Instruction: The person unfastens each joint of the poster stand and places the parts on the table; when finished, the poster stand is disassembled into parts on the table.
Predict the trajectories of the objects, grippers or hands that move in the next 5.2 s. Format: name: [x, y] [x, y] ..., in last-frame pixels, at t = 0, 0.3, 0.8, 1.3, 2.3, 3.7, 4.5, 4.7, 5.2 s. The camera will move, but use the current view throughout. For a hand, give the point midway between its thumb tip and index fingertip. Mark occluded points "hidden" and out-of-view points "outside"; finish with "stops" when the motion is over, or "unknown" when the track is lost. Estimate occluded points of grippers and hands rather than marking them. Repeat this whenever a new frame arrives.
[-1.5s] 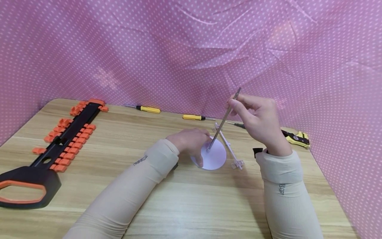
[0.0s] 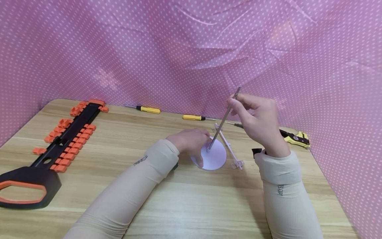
thin metal rod: [224, 118] [224, 119] [224, 119] [223, 119] [224, 118] [225, 117] [229, 113] [230, 114] [232, 115]
right hand: [226, 102] [225, 103] [225, 103] [225, 103] [226, 102] [227, 99] [233, 95] stops

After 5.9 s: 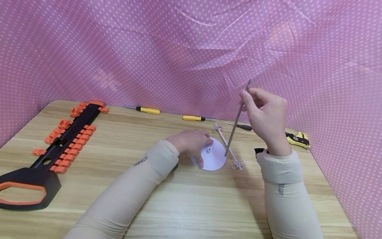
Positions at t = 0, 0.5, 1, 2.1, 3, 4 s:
thin metal rod: [238, 118] [238, 120] [238, 122] [238, 126] [240, 131] [243, 142]
right hand: [239, 94] [237, 95] [236, 95] [234, 100] [237, 104] [238, 114]

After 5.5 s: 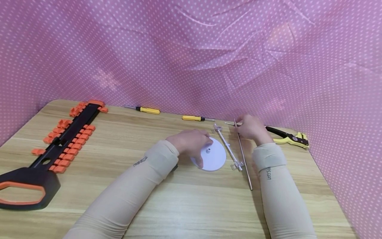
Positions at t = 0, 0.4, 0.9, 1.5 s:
right hand: [231, 125] [232, 128] [229, 131] [229, 133]

